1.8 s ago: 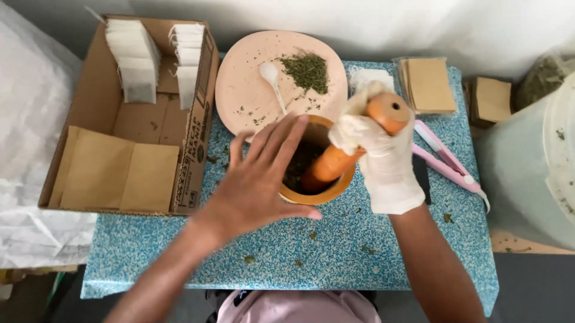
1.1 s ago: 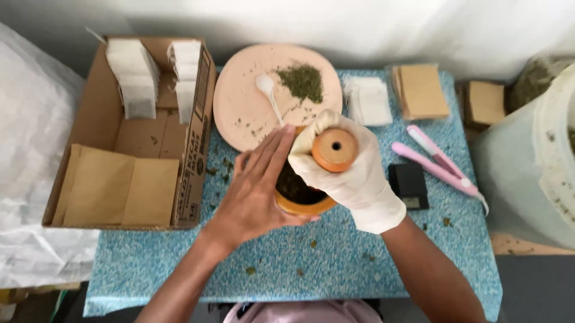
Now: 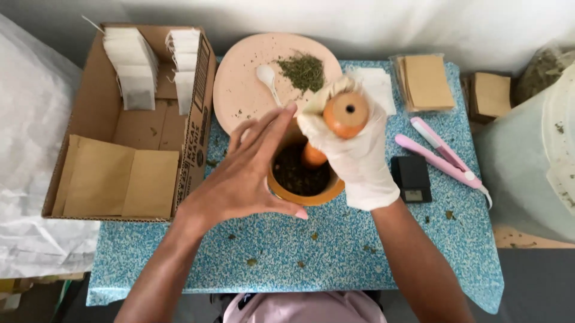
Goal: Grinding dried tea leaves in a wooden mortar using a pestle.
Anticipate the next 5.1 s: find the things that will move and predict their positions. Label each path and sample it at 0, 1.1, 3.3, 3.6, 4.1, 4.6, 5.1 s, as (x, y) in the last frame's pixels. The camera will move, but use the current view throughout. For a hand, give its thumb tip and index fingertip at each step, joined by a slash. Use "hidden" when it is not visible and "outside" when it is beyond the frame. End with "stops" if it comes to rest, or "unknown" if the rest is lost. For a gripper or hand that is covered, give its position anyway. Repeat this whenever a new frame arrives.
orange wooden pestle: (332, 133) (332, 127) (336, 137) (350, 139) (334, 123) (312, 150) (321, 129)
left hand: (308, 224)/(291, 107) (312, 224)/(295, 105) (321, 215)/(287, 115) (316, 208)/(308, 103) (317, 214)/(302, 106) (315, 211)/(286, 96) (316, 211)/(292, 98)
right hand: (303, 115)/(321, 101) (307, 103)/(323, 97) (321, 117)/(334, 101) (342, 116)/(350, 96) (313, 82)/(327, 84) (276, 170)/(286, 162) (294, 106)/(310, 107)

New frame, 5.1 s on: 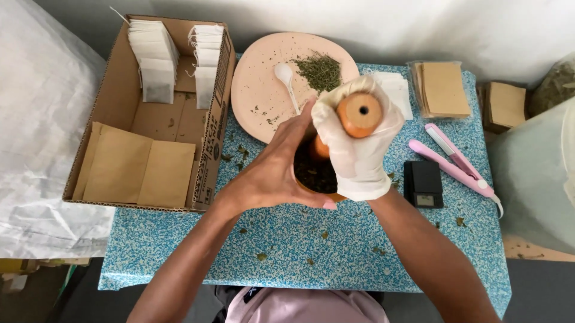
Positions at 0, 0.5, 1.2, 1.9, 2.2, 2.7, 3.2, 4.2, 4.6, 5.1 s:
orange wooden pestle: (345, 129) (343, 150) (337, 142) (332, 128) (351, 154) (368, 139) (385, 164) (391, 149) (367, 124) (409, 131)
left hand: (333, 210)/(315, 98) (330, 209)/(315, 101) (331, 208)/(322, 114) (332, 207)/(324, 120) (333, 210)/(313, 107) (344, 216)/(324, 113) stops
right hand: (319, 105)/(335, 107) (309, 145)/(320, 147) (319, 126)/(336, 142) (310, 104)/(320, 102) (326, 155)/(336, 148) (355, 115)/(375, 105) (369, 150)/(387, 142) (380, 123)/(390, 122) (378, 76)/(384, 89) (408, 97)/(418, 100)

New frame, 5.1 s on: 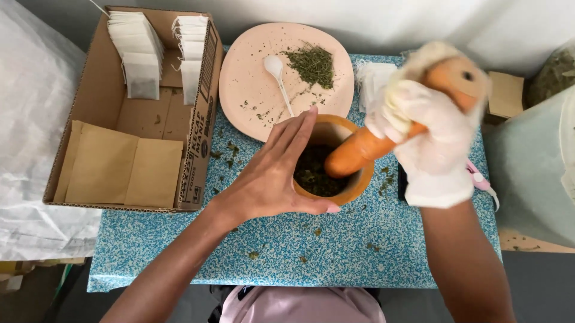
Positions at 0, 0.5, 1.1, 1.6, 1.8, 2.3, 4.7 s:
orange wooden pestle: (398, 126) (353, 132) (357, 148) (353, 146) (348, 137) (352, 125) (354, 145)
right hand: (396, 90)/(407, 93) (333, 111)/(344, 113) (358, 133)/(372, 130) (342, 127)/(349, 134) (322, 120)/(330, 118) (330, 94)/(338, 79) (325, 139)/(337, 109)

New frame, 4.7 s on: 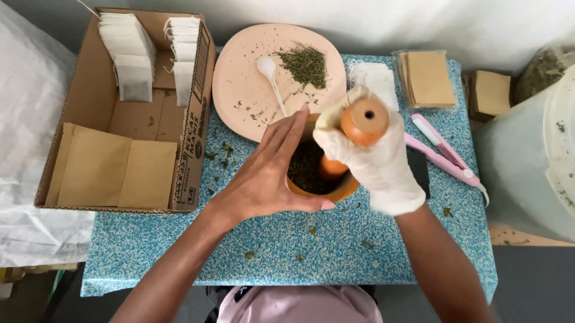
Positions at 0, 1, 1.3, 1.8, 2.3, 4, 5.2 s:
orange wooden pestle: (349, 142) (358, 133) (366, 134) (351, 130) (360, 131) (343, 150) (339, 154)
right hand: (321, 137)/(332, 107) (332, 117)/(354, 92) (323, 129)/(355, 103) (321, 123)/(339, 101) (339, 115)/(366, 88) (317, 134)/(329, 122) (310, 142)/(332, 138)

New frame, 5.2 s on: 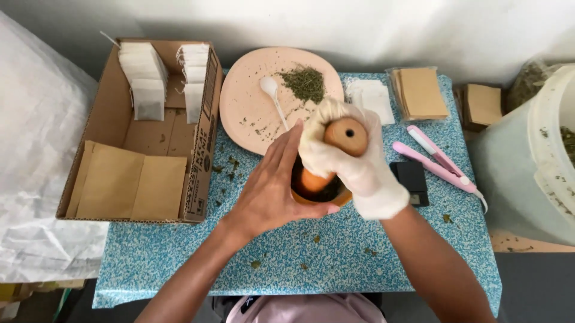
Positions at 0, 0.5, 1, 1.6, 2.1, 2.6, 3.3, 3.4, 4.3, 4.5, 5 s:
orange wooden pestle: (332, 158) (344, 147) (311, 167) (352, 132) (382, 150) (353, 144) (344, 139) (351, 144) (365, 154) (371, 150) (339, 138)
left hand: (337, 212)/(302, 122) (316, 220)/(310, 126) (313, 217)/(310, 136) (315, 220)/(305, 129) stops
right hand: (305, 148)/(325, 144) (333, 112)/(343, 121) (281, 193)/(288, 186) (350, 95)/(358, 103) (370, 119)/(384, 119) (329, 105)/(349, 112) (337, 96)/(352, 104) (339, 105)/(354, 113) (346, 134)/(356, 133) (344, 126)/(359, 126) (335, 92)/(339, 97)

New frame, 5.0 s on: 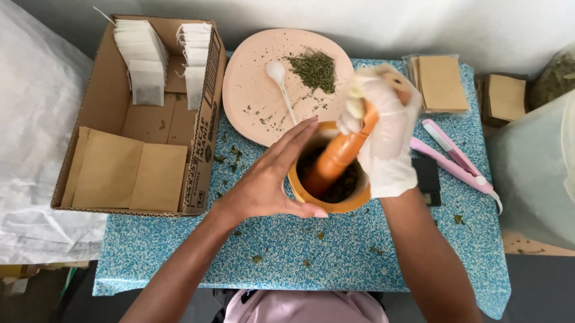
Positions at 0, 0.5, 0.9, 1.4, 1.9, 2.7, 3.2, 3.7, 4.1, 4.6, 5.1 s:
orange wooden pestle: (354, 136) (359, 140) (367, 152) (352, 139) (360, 138) (387, 147) (383, 143) (385, 143) (389, 143) (387, 150) (371, 146)
left hand: (321, 220)/(315, 123) (323, 220)/(313, 123) (328, 217)/(309, 127) (329, 218)/(323, 118) (329, 215)/(315, 122) (326, 215)/(314, 123) (325, 214)/(313, 125) (327, 215)/(313, 124) (330, 212)/(307, 125) (339, 211)/(298, 127) (338, 212)/(298, 128)
right hand: (352, 85)/(356, 90) (351, 100)/(364, 107) (341, 120)/(357, 127) (312, 109)/(327, 108) (368, 77)/(375, 87) (367, 108)/(382, 109) (365, 102)/(378, 102) (362, 112)/(379, 101) (371, 105)/(397, 101) (351, 124)/(376, 113) (330, 131)/(358, 112)

